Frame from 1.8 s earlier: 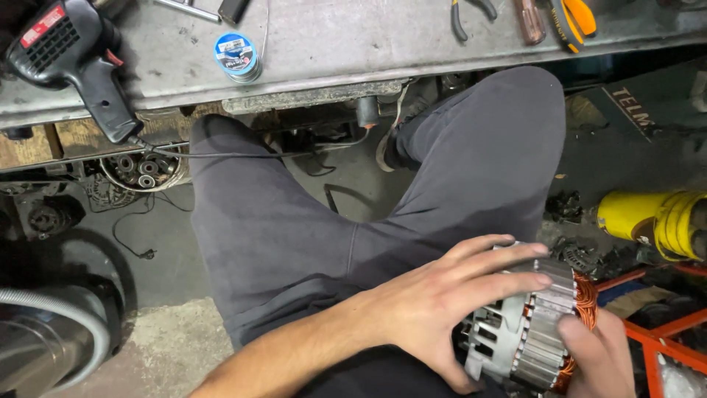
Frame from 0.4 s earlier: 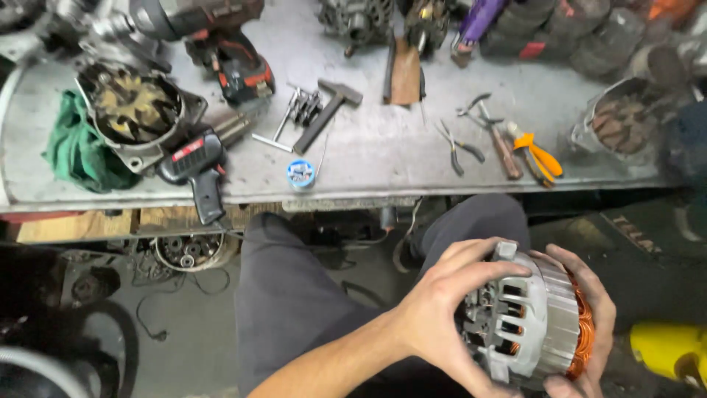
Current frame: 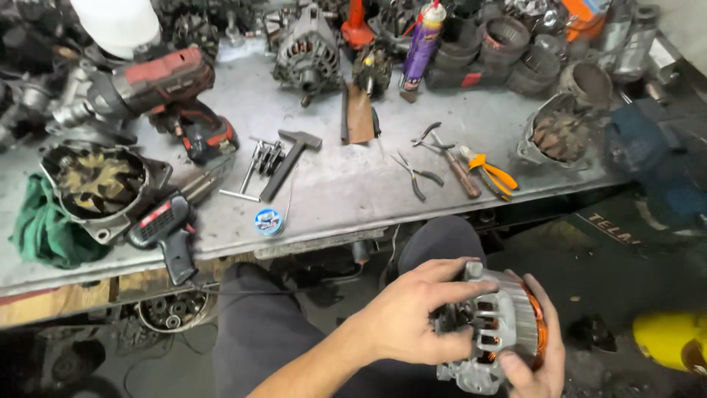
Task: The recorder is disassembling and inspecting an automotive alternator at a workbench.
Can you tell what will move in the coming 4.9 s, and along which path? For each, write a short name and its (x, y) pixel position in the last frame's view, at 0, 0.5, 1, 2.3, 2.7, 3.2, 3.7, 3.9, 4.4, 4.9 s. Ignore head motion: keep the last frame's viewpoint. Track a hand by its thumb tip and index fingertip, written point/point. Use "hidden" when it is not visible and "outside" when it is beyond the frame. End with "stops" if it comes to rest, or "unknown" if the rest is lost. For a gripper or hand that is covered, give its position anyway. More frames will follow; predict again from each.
alternator housing with copper-wound stator: (492, 324) (484, 312) (482, 254) (480, 256) (478, 255) (477, 255) (474, 250) (469, 249) stops
left hand: (465, 343)/(490, 284) (459, 342)/(488, 291) (457, 270)/(485, 221) (441, 284)/(460, 249) (437, 299)/(459, 260) (447, 278)/(459, 259) (437, 314)/(461, 267) (422, 309)/(458, 265) (426, 307)/(443, 262) (439, 314)/(443, 252)
right hand: (503, 355)/(526, 278) (488, 346)/(488, 306) (485, 277)/(488, 251) (494, 291)/(487, 257) (500, 284)/(489, 257) (496, 298)/(486, 259) (480, 300)/(484, 238) (480, 300)/(473, 246) (481, 298)/(487, 244) (485, 298)/(486, 235)

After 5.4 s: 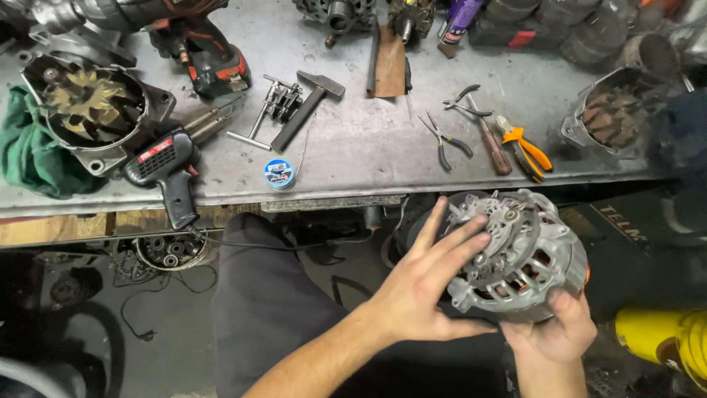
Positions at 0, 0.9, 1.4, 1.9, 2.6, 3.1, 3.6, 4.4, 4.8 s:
alternator housing with copper-wound stator: (516, 254) (498, 249) (485, 227) (500, 242) (500, 250) (506, 254) (506, 256) (498, 245) (505, 244)
black-handled screwdriver: (408, 84) (408, 84) (419, 76) (626, 137) (562, 299) (612, 281) (564, 263) (555, 297) (553, 299)
left hand: (489, 327)/(486, 238) (490, 325)/(479, 235) (479, 301)/(468, 211) (494, 315)/(490, 219) (503, 318)/(511, 232) (500, 322)/(507, 232) (499, 327)/(509, 252) (489, 315)/(481, 227) (505, 315)/(492, 229)
right hand: (550, 300)/(554, 240) (505, 132)/(511, 115) (416, 99)/(413, 94) (667, 90)/(661, 82) (514, 311)/(551, 239) (575, 297)/(587, 250) (602, 279)/(580, 248) (492, 313)/(577, 222) (484, 313)/(560, 224)

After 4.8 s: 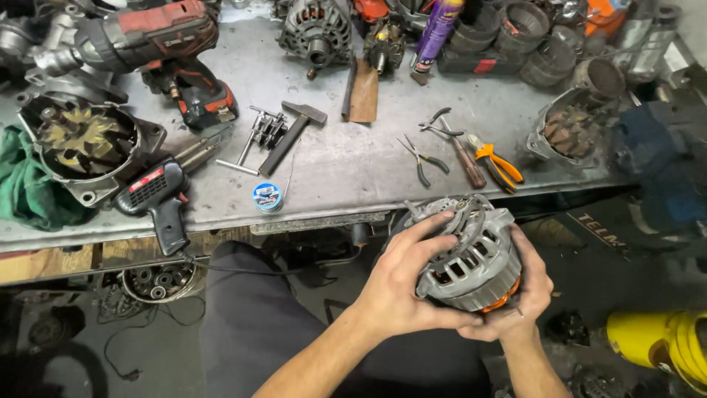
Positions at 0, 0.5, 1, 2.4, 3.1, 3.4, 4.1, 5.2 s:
alternator housing with copper-wound stator: (467, 253) (472, 257) (468, 261) (466, 271) (474, 280) (472, 275) (469, 276) (465, 290)
black-handled screwdriver: (515, 303) (528, 305) (517, 263) (532, 310) (517, 360) (507, 355) (490, 373) (505, 379)
left hand: (470, 321)/(452, 240) (468, 328)/(461, 252) (469, 320)/(453, 249) (475, 340)/(484, 290) (472, 337)/(475, 332) (472, 332)/(467, 330) (462, 348)/(459, 337) (434, 345)/(444, 265)
right hand: (454, 322)/(516, 233) (460, 317)/(517, 237) (547, 281)/(531, 253) (561, 326)/(573, 321) (519, 369)/(526, 397) (513, 363)/(520, 392) (488, 368)/(482, 389) outside/(486, 375)

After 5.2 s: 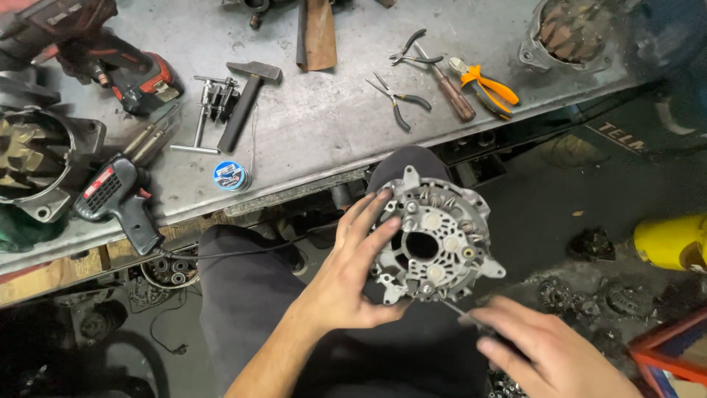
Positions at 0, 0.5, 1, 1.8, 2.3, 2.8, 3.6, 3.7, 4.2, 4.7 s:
alternator housing with copper-wound stator: (431, 241) (428, 240) (426, 239) (418, 243) (418, 243) (423, 237) (409, 218) (410, 224) (418, 231) (409, 234)
black-handled screwdriver: (482, 327) (459, 338) (454, 336) (458, 332) (456, 325) (441, 332) (497, 221) (516, 238) (491, 259) (478, 270)
left hand: (406, 301)/(401, 219) (401, 303)/(399, 224) (403, 301)/(402, 233) (394, 308)/(390, 240) (418, 313)/(390, 237) (410, 310)/(393, 237) (407, 300)/(355, 179) (383, 271)/(360, 179) (386, 269)/(369, 178) (398, 245)/(352, 185)
right hand: (485, 346)/(469, 320) (467, 339)/(455, 354) (462, 331)/(450, 349) (460, 334)/(452, 350) (459, 325)/(462, 356) (446, 323)/(438, 341) (490, 233)/(477, 194) (478, 257)/(478, 210) (425, 301)/(504, 197) (411, 303)/(467, 204)

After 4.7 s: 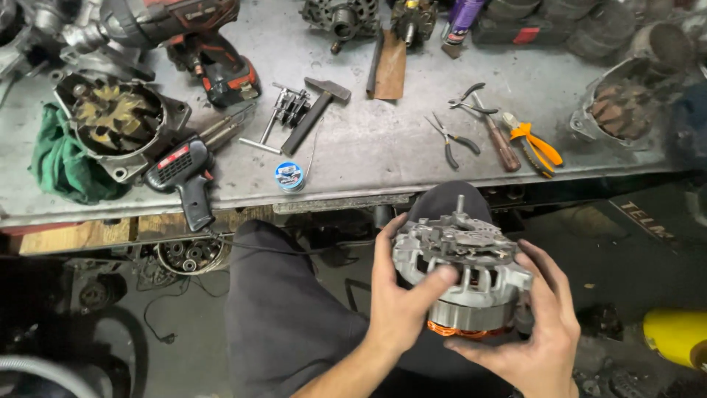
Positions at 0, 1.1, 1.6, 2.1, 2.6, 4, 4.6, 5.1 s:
alternator housing with copper-wound stator: (461, 274) (498, 279) (508, 283) (511, 284) (515, 285) (473, 290) (458, 301) (454, 301)
black-handled screwdriver: (523, 321) (560, 277) (576, 305) (590, 321) (601, 358) (565, 314) (546, 337) (565, 344)
left hand: (454, 282)/(414, 219) (469, 263)/(475, 238) (539, 314)/(491, 271) (538, 320)/(501, 279) (526, 312)/(488, 273) (468, 339)/(426, 261) (437, 356)/(405, 274) (425, 349)/(403, 269)
right hand: (448, 342)/(520, 256) (607, 336)/(549, 269) (621, 341)/(574, 282) (620, 366)/(575, 290) (552, 361)/(600, 278) (577, 344)/(568, 309) (550, 360)/(523, 326) (569, 374)/(556, 342)

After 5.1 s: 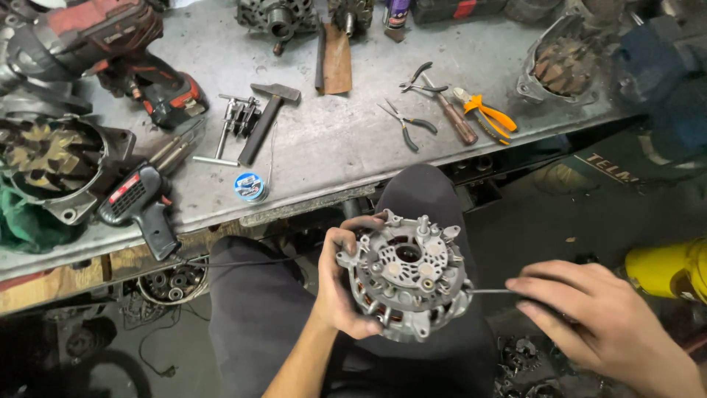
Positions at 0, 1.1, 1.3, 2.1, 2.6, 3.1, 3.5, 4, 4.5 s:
alternator housing with copper-wound stator: (405, 274) (356, 219) (350, 225) (360, 219) (434, 214) (432, 218) (425, 216) stops
black-handled screwdriver: (517, 293) (423, 214) (435, 118) (396, 82) stops
left hand: (383, 327)/(355, 254) (308, 236)/(302, 189) (297, 240)/(306, 196) (310, 240)/(314, 185) (451, 265)/(387, 184) (445, 265)/(398, 190) (435, 263)/(392, 192) (419, 247)/(389, 197) (414, 257)/(391, 205)
right hand: (530, 320)/(513, 292) (429, 194)/(421, 194) (428, 128)/(426, 134) (421, 242)/(392, 241) (490, 237)/(462, 206) (483, 246)/(459, 208) (462, 251)/(445, 208) (459, 264)/(445, 217) (462, 258)/(441, 220)

